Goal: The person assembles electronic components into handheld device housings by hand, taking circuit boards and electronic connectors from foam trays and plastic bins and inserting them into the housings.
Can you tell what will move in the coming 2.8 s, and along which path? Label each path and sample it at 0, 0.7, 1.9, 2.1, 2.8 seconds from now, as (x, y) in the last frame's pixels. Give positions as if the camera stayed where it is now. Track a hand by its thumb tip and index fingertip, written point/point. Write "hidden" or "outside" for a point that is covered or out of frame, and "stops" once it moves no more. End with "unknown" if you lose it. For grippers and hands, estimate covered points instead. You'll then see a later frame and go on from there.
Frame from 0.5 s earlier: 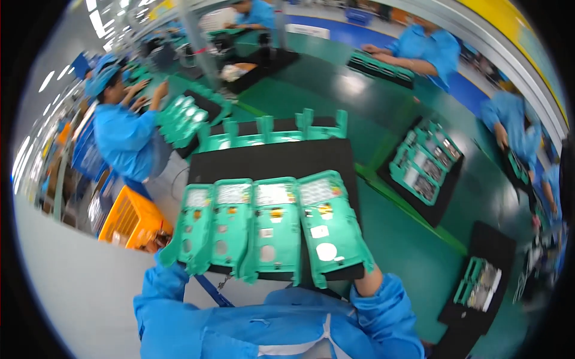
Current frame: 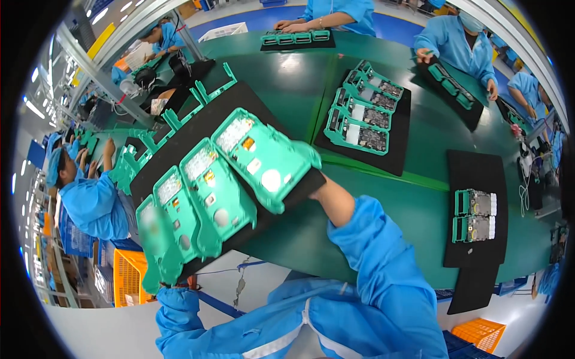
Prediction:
stack of black foam trays with green housings: (216, 180) (240, 113) (268, 68) stops
black foam tray with green housings: (131, 163) (131, 163) (136, 151) (135, 151) (211, 203)
right hand: (276, 147)/(259, 151) (275, 174)/(276, 165) (294, 210)/(293, 207) (298, 209)/(297, 206) (314, 241)/(310, 235)

